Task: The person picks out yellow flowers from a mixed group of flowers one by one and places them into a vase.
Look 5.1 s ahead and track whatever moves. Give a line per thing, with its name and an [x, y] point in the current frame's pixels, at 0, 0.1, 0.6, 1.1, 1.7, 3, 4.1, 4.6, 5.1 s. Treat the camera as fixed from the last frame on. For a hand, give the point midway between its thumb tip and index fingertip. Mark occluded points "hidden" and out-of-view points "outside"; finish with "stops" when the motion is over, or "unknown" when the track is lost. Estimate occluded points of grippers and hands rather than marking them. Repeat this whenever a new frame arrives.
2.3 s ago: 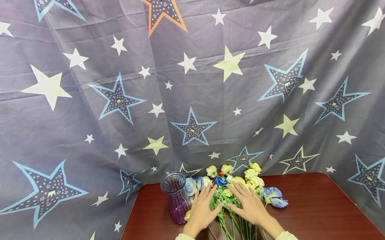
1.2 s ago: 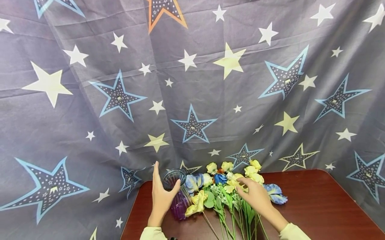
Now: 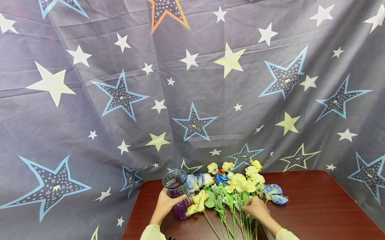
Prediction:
yellow flower with long stem: [240, 183] [240, 183] [240, 183] [240, 183] [240, 183] [240, 181] [240, 180] [238, 175] [237, 167]
left hand: [177, 187] [177, 188] [178, 190] [178, 191] [173, 193] stops
right hand: [238, 208] [238, 209] [236, 211] [237, 212] [237, 213] [237, 212] [239, 208] [241, 202] [239, 194]

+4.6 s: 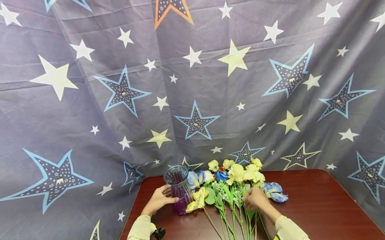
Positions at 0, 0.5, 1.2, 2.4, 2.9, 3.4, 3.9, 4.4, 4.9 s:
yellow flower with long stem: [238, 173] [238, 164] [232, 148] [213, 131] [204, 127] [191, 125] [184, 126] [180, 125] [176, 130]
right hand: [240, 200] [239, 191] [232, 174] [211, 158] [201, 153] [189, 151] [182, 152] [177, 151] [174, 155]

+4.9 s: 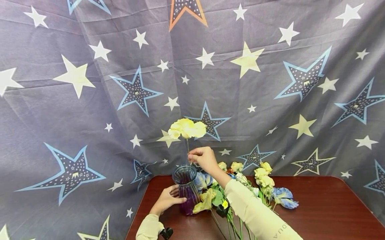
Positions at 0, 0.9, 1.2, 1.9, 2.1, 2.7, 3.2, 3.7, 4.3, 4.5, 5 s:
yellow flower with long stem: [186, 130] [172, 147] [170, 152] [169, 157] [167, 159] [167, 161] [171, 168] stops
right hand: [183, 155] [176, 168] [175, 172] [175, 175] [175, 177] [176, 178] [175, 177] [180, 175] [184, 161] [187, 158] [204, 161]

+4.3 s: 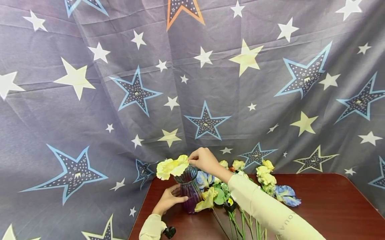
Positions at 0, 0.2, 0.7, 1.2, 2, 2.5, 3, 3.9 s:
right hand: [184, 161] [187, 157] [204, 160] [212, 179] [213, 199] [215, 210] [219, 217] [219, 223]

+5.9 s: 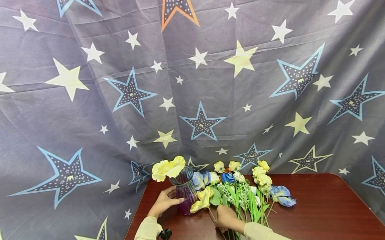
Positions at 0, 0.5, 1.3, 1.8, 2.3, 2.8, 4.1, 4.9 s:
yellow flower with long stem: [203, 199] [203, 197] [207, 183] [208, 179] [208, 170] [209, 156] [200, 134] [192, 128]
right hand: [213, 223] [213, 221] [213, 210] [213, 205] [211, 195] [211, 182] [197, 161] [186, 156]

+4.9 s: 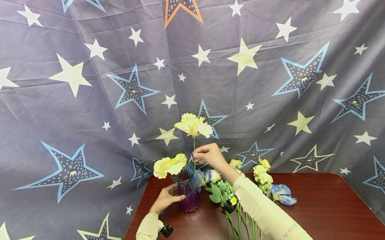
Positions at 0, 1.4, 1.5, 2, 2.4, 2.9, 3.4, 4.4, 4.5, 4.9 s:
yellow flower with long stem: [194, 126] [180, 136] [178, 137] [180, 139] [182, 141] [184, 141] [180, 143] [175, 148] [175, 148] [177, 151]
right hand: [188, 153] [180, 159] [179, 160] [178, 162] [179, 163] [180, 163] [179, 164] [185, 165] stops

